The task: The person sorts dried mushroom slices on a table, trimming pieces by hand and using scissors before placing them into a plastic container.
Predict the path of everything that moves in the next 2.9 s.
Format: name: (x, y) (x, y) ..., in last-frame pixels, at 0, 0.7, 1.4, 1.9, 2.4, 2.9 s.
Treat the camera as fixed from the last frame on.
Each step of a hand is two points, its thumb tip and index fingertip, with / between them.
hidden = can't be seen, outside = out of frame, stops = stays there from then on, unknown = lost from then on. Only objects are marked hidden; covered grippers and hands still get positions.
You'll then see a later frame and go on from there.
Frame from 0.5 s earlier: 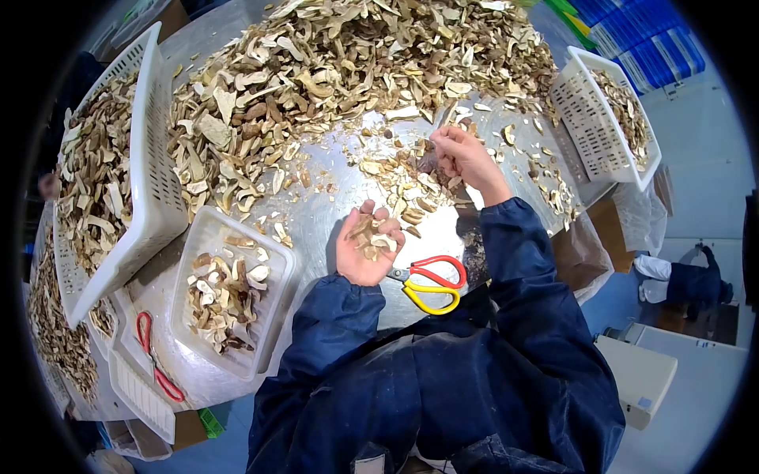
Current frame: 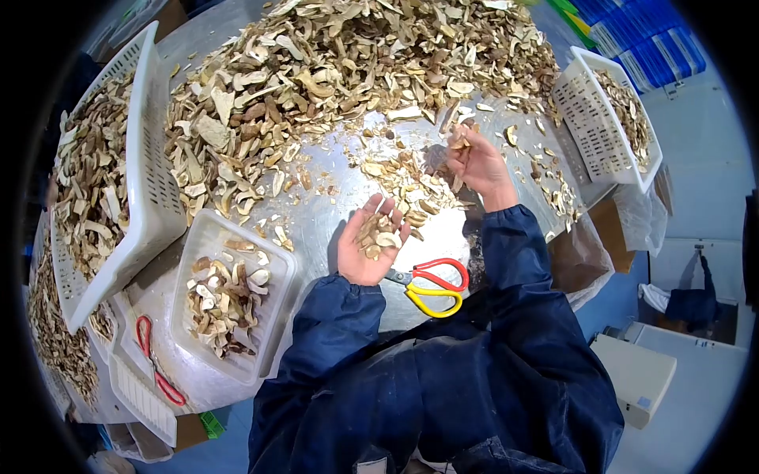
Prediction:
handful of dried mushroom slices: (378, 236) (382, 233) (384, 234) (283, 286) hidden hidden
pale dried mushroom slice: hidden hidden (475, 170) (467, 183) (408, 248) (360, 247)
left hand: (358, 212)/(375, 197) (360, 213)/(375, 196) (364, 212)/(381, 197) (268, 268)/(281, 256) (408, 262)/(401, 235) (362, 254)/(370, 241)
right hand: (465, 134)/(455, 135) (491, 158)/(488, 150) (488, 166)/(478, 161) (478, 185)/(470, 175) (423, 251)/(419, 245) (442, 301)/(426, 261)

